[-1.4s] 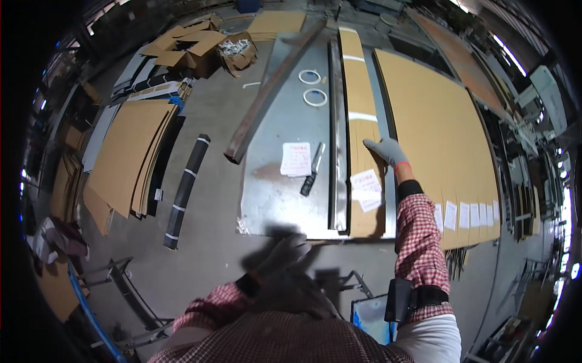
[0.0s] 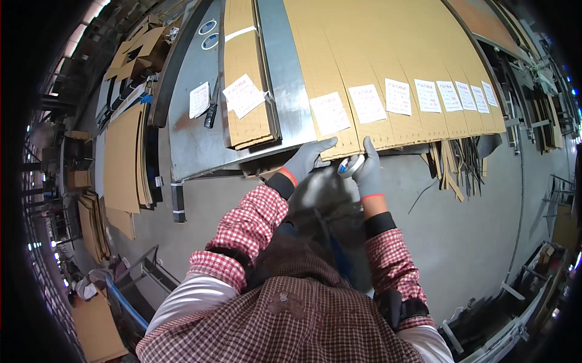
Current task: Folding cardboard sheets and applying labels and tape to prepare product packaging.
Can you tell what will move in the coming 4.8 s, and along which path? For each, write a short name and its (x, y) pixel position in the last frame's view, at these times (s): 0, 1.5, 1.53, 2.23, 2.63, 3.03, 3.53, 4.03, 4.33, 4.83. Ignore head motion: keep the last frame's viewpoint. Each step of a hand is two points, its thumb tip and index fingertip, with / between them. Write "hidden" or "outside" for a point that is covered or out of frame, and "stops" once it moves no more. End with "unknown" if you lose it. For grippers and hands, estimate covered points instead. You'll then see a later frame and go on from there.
white tape roll: (351, 166) (327, 209) (330, 207) (370, 201) (380, 181) (389, 181) (387, 205) (395, 202) (335, 208) (383, 203)
labeled bundle of cardboard strips: (311, 50) (328, 132) (328, 132) (332, 111) (333, 113) (329, 101) (354, 173) (356, 183) stops
left hand: (333, 140)/(340, 143) (334, 210)/(341, 212) (336, 211)/(343, 210) (366, 215)/(368, 195) (380, 210)/(369, 207) (346, 173)/(330, 163) (354, 188)/(324, 165) (330, 217)/(329, 197) (341, 214)/(348, 202) (368, 219)/(373, 207)
right hand: (367, 138)/(353, 137) (364, 190)/(377, 176) (360, 198)/(381, 180) (365, 213)/(367, 198) (383, 191)/(379, 188) (388, 180)/(388, 180) (390, 203)/(390, 199) (382, 207)/(379, 201) (371, 192)/(377, 181) (356, 221)/(376, 201)

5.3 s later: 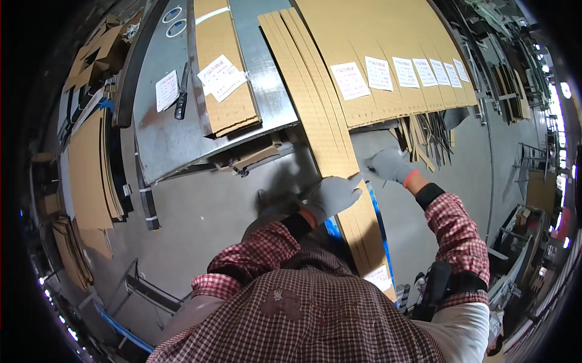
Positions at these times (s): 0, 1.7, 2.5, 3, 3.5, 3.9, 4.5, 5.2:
white tape roll: (371, 166) (363, 161) (369, 185) (337, 214) (356, 167) (331, 209) (373, 174) (388, 193)
labeled bundle of cardboard strips: (337, 168) (356, 226) (360, 230) (367, 256) (367, 256) (362, 264) (368, 254) (369, 259)
left hand: (359, 194)/(359, 176) (351, 183)/(354, 174) (339, 196)/(320, 174) (333, 217)/(321, 181) (328, 202)/(325, 203) (328, 205)/(333, 197) (363, 197)/(363, 179) (351, 176)/(345, 178)
right hand: (382, 169)/(382, 167) (351, 184)/(363, 162) (365, 178)/(365, 175) (348, 222)/(329, 208) (355, 171)/(355, 169) (335, 197)/(361, 168) (379, 173)/(378, 170) (379, 197)/(383, 191)

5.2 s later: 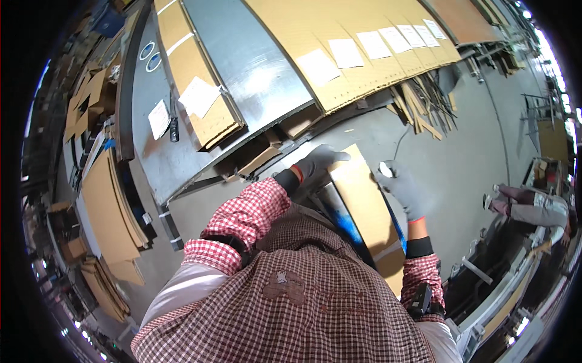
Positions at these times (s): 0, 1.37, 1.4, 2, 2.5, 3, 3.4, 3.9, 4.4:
white tape roll: (386, 170) (363, 160) (362, 160) (363, 158) (362, 155) (366, 158) (423, 186) (360, 223) (282, 164)
labeled bundle of cardboard strips: (383, 240) (382, 245) (382, 246) (383, 245) (384, 245) (384, 244) (349, 196) (243, 56) (213, 34)
left hand: (346, 160)/(342, 164) (343, 169)/(346, 160) (344, 168)/(347, 160) (347, 162)/(341, 161) (341, 161)/(347, 158) (350, 156)/(351, 157) (275, 57)/(282, 58) (287, 85)/(283, 78) (266, 70)/(258, 70)
right hand: (376, 176)/(380, 169) (358, 176)/(365, 161) (358, 175)/(365, 160) (355, 175)/(363, 157) (356, 175)/(362, 159) (354, 172)/(366, 158) (427, 178)/(425, 168) (358, 222)/(358, 217) (273, 143)/(276, 134)

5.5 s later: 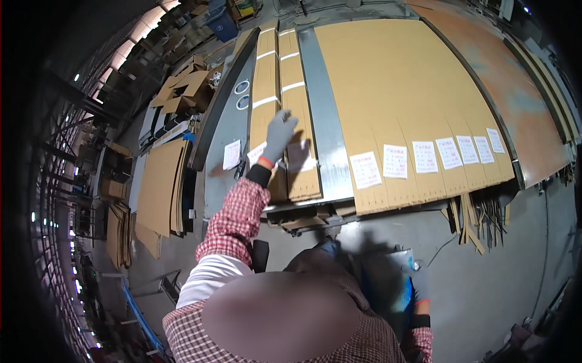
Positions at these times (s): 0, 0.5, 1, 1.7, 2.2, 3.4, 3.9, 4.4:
white tape roll: (411, 267) (414, 285) (413, 291) (416, 261) (388, 231) (418, 282) (413, 254) (364, 263)
labeled bundle of cardboard strips: (296, 102) (296, 106) (296, 112) (298, 119) stops
labeled bundle of cardboard strips: (344, 95) (344, 95) (344, 95) (344, 95) (356, 114) (371, 171) (370, 181) (367, 193)
left hand: (294, 117)/(290, 112) (306, 68)/(291, 60) (306, 69)/(301, 60) (342, 196)/(344, 197) (367, 181)/(352, 177) (380, 255)/(376, 254) (354, 265)/(355, 263) (367, 260)/(369, 260)
right hand: (404, 267)/(412, 268) (404, 286)/(417, 282) (404, 293)/(416, 288) (411, 264)/(413, 260) (400, 206)/(394, 215) (406, 277)/(401, 268) (411, 257)/(405, 254) (382, 253)/(406, 235)

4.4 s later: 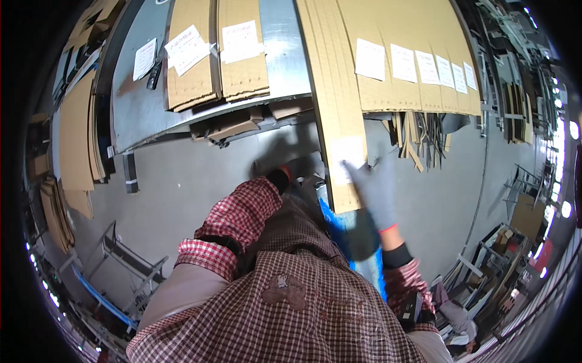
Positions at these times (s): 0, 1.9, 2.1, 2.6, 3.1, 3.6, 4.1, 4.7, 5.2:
white tape roll: (316, 172) (371, 175) (363, 177) (366, 181) (369, 185) (376, 163) (375, 175) (374, 165) (303, 171)
labeled bundle of cardboard strips: (336, 86) (350, 137) (349, 137) (349, 137) (349, 139) (347, 139) (350, 167) (358, 218) (355, 224)
left hand: (320, 169)/(321, 169) (348, 171)/(327, 140) (340, 188)/(334, 157) (337, 166)/(340, 161) (352, 182)/(356, 171) (364, 178)/(369, 156) (334, 174)/(325, 150) (330, 178)/(330, 161) (299, 166)/(309, 165)
right hand: (348, 163)/(374, 143) (374, 175)/(374, 173) (372, 192)/(357, 182) (354, 157)/(351, 152) (336, 183)/(366, 156) (377, 161)/(375, 156) (376, 182)/(373, 180) (368, 160)/(364, 157) (335, 186)/(368, 157)

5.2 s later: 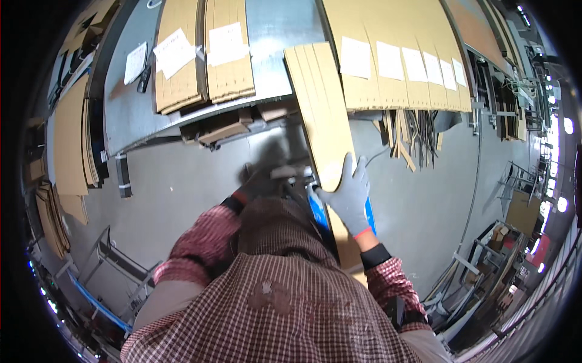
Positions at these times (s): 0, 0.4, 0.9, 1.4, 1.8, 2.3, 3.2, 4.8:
white tape roll: (289, 172) (360, 173) (402, 148) (366, 142) (380, 152) (337, 209) (292, 176) (374, 238)
labeled bundle of cardboard strips: (344, 222) (348, 221) (347, 218) (350, 218) (358, 241) (359, 249) (366, 278) (344, 174)
left hand: (285, 167)/(295, 165) (341, 177)/(342, 166) (357, 177)/(356, 167) (303, 82)/(298, 94) (339, 195)/(328, 163) (323, 214)/(314, 173) (298, 180)/(300, 176) outside
right hand: (321, 185)/(353, 154) (362, 184)/(366, 165) (377, 153)/(376, 152) (360, 136)/(360, 135) (366, 171)/(363, 168) (351, 213)/(335, 204) (327, 182)/(357, 152) (365, 253)/(361, 215)

